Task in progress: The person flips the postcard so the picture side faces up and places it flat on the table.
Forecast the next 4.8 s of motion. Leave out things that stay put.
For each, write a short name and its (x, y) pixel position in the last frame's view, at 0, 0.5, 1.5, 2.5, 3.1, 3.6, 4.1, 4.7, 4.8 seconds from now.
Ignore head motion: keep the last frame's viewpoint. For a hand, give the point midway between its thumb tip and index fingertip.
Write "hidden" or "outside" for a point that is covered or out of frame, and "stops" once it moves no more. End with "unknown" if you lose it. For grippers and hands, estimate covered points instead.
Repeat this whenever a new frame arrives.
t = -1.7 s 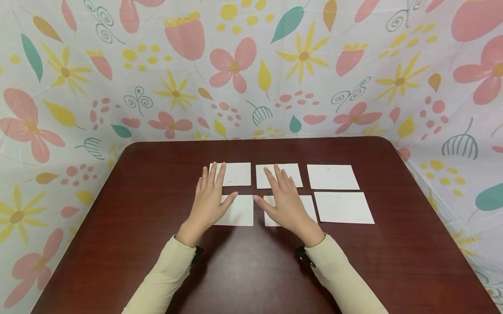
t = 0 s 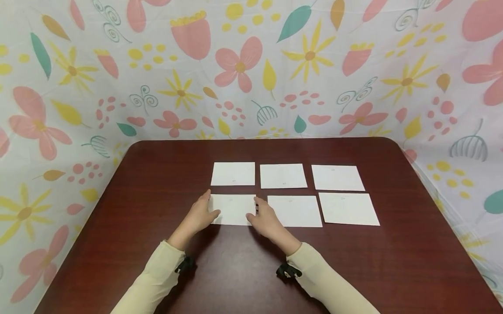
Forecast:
white postcard with gray text: (233, 209) (233, 208) (235, 198) (232, 191) (232, 199) (232, 210) stops
right hand: (259, 206) (262, 203) (268, 194) (266, 190) (265, 196) (263, 207) stops

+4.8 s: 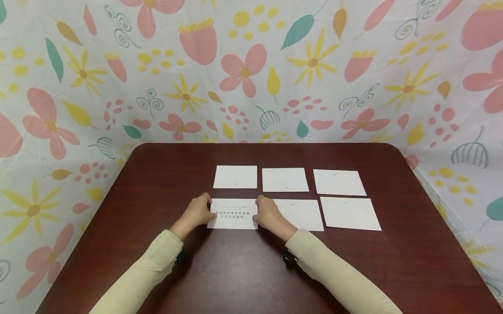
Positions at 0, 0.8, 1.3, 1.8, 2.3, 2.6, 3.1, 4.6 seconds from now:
left hand: (221, 210) (224, 187) (224, 172) (224, 172) (222, 172) (222, 172) (220, 172) (225, 176)
right hand: (265, 210) (266, 181) (262, 174) (259, 177) (261, 174) (265, 171) (266, 170) (260, 181)

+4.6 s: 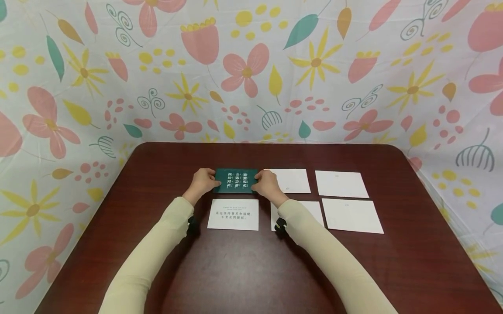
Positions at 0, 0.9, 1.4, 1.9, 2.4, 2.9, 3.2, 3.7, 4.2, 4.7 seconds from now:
left hand: (226, 177) (227, 179) (227, 180) (237, 175) (265, 172) (276, 177) (276, 177) (274, 176) (273, 174) (273, 171)
right hand: (261, 182) (262, 184) (263, 189) (272, 177) (301, 174) (313, 178) (313, 178) (315, 178) (321, 175) (320, 172)

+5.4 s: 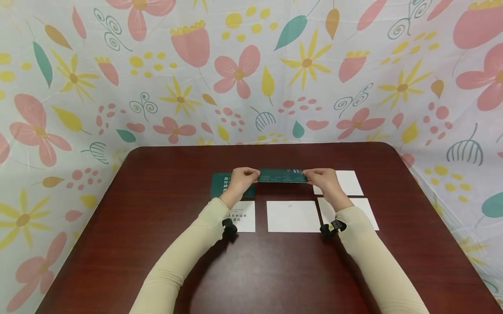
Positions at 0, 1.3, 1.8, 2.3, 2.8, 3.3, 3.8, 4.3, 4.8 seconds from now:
left hand: (267, 173) (269, 181) (271, 186) (271, 179) (272, 190) (273, 205) stops
right hand: (314, 172) (307, 181) (309, 181) (310, 179) (321, 187) (322, 204) stops

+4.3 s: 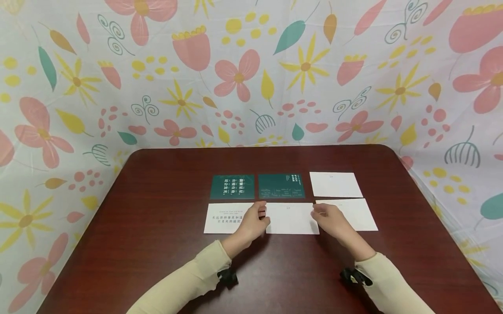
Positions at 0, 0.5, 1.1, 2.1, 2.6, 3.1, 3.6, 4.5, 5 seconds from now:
cream postcard with red text: (292, 218) (291, 213) (289, 203) (288, 203) (285, 212) (285, 216) stops
left hand: (276, 211) (273, 209) (272, 206) (270, 202) (269, 207) (270, 214) (269, 217) (274, 204) (298, 196)
right hand: (321, 210) (321, 207) (324, 199) (321, 197) (317, 206) (316, 212) (316, 212) (318, 208) (343, 191)

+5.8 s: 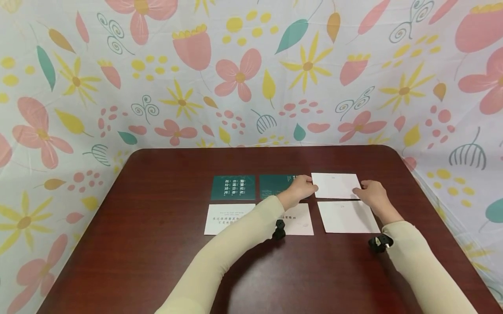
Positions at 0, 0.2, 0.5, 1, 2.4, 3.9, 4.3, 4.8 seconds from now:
left hand: (323, 183) (323, 182) (324, 183) (319, 179) (315, 171) (319, 180) stops
right hand: (368, 186) (366, 185) (367, 185) (370, 181) (366, 173) (365, 181) stops

